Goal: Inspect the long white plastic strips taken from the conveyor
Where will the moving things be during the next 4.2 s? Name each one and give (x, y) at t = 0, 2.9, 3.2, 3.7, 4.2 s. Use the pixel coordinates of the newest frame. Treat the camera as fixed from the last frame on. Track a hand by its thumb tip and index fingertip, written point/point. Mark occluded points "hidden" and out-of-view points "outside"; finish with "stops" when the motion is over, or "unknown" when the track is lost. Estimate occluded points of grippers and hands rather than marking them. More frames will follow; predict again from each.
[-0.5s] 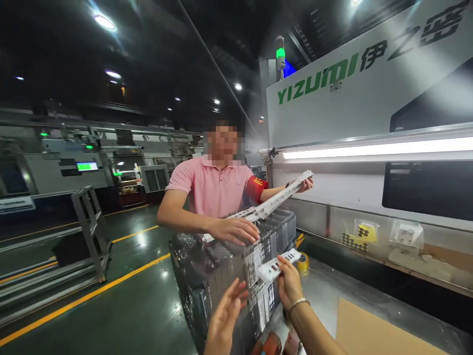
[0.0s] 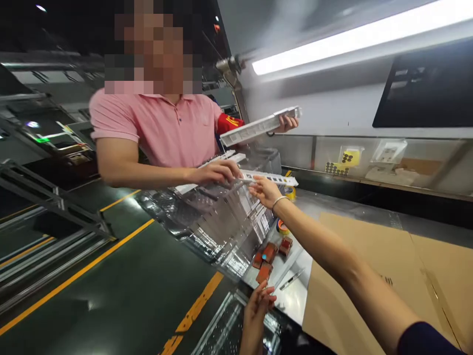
long plain white plastic strip: hidden (349, 285) (350, 287) (353, 286) (359, 280)
left hand: (265, 293)/(264, 283) (316, 297)/(318, 291) (313, 274)/(315, 269) (311, 249)/(313, 246) (287, 138)/(287, 147)

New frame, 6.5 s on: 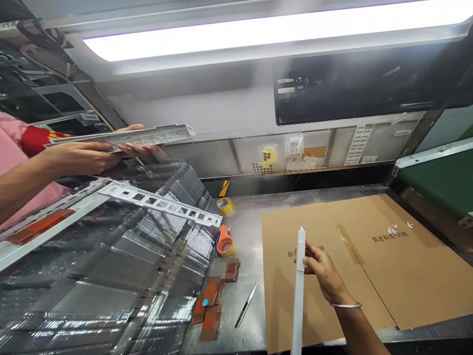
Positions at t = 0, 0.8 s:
left hand: (274, 314)/(270, 301) (209, 255)/(219, 264)
right hand: (303, 258)/(295, 240) (310, 258)/(304, 242)

